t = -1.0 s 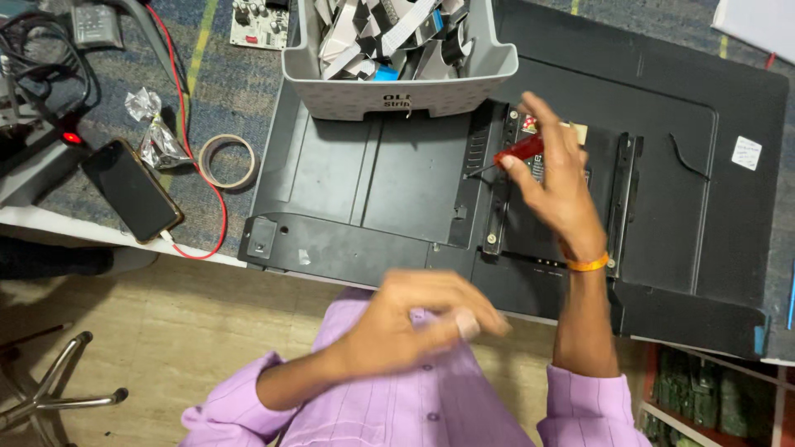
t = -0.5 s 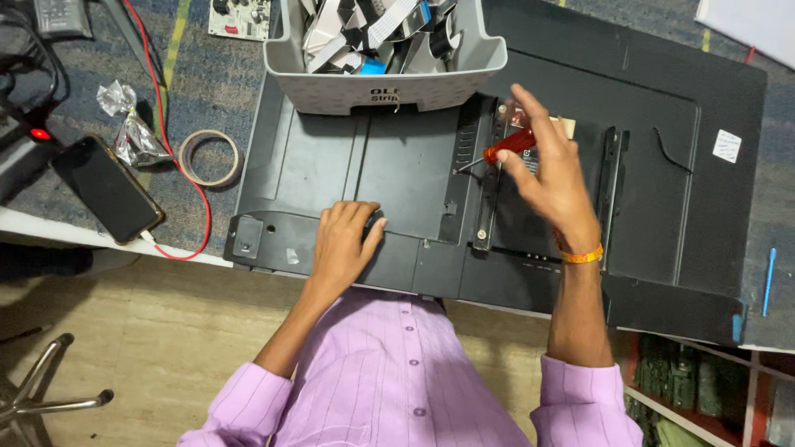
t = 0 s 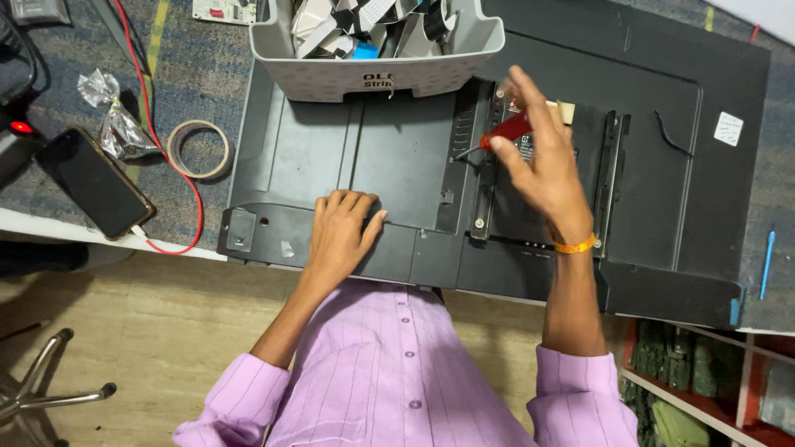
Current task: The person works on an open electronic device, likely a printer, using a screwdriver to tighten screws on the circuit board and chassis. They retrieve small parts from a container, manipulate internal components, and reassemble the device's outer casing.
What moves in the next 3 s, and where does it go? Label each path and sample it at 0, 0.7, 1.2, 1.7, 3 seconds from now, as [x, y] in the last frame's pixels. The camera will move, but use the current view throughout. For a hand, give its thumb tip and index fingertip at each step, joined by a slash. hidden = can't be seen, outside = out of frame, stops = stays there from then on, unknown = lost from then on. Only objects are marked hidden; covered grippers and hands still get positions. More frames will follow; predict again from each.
red-handled screwdriver: [494, 137] [498, 136] [492, 132] [506, 145] [408, 166]
right hand: [481, 135]/[518, 79] [484, 136]/[521, 73] [479, 135]/[508, 86] [491, 134]/[524, 103] [412, 213]/[414, 205]

